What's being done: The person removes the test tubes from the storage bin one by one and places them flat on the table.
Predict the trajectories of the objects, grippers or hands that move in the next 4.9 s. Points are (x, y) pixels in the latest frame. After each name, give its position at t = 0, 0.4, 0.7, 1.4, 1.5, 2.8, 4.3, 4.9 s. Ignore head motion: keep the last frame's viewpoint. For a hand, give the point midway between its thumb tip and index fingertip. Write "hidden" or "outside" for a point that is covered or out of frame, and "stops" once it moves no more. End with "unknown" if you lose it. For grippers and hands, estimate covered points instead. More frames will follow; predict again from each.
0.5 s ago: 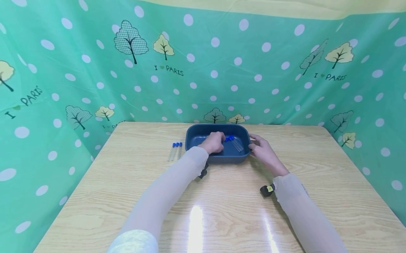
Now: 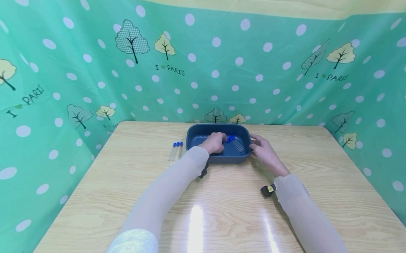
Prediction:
clear test tube with blue cap: (226, 143) (226, 143) (226, 143) (227, 143) (227, 143) (220, 141) (199, 138) (185, 139)
left hand: (222, 144) (222, 144) (222, 144) (223, 143) (224, 143) (217, 141) (195, 139) (181, 139)

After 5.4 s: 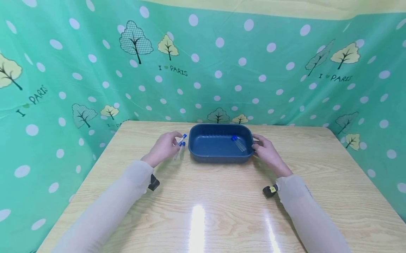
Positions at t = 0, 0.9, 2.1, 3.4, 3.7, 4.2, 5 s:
clear test tube with blue cap: (181, 141) (171, 147) (169, 150) stops
left hand: (177, 142) (168, 147) (166, 150) (167, 149) (166, 149) (168, 147) (174, 142)

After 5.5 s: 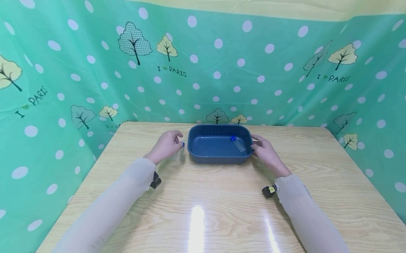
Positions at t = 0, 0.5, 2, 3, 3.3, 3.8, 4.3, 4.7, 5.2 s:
left hand: (180, 140) (185, 137) (209, 139) (223, 143) (226, 144) (229, 144) (232, 145) (233, 145) (235, 146)

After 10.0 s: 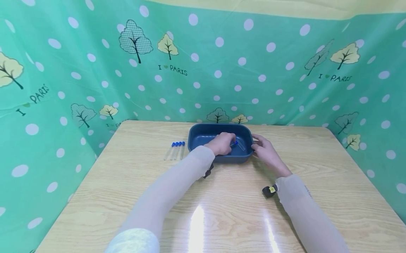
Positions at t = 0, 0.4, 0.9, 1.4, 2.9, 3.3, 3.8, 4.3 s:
clear test tube with blue cap: (232, 144) (229, 141) (222, 140) (213, 140) (190, 138) (185, 140) (178, 141) (171, 144)
left hand: (231, 145) (227, 143) (220, 141) (211, 139) (188, 139) (184, 140) (177, 141) (169, 144)

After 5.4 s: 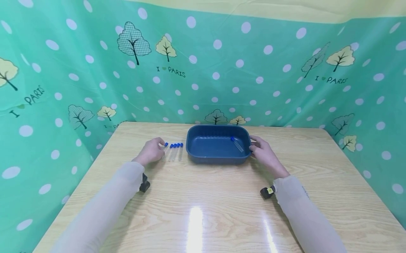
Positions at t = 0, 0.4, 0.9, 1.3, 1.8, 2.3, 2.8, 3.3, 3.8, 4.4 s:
left hand: (159, 149) (158, 150) (158, 150) (160, 150) (161, 149) (161, 149) (167, 146) (176, 142) (185, 139) (199, 139)

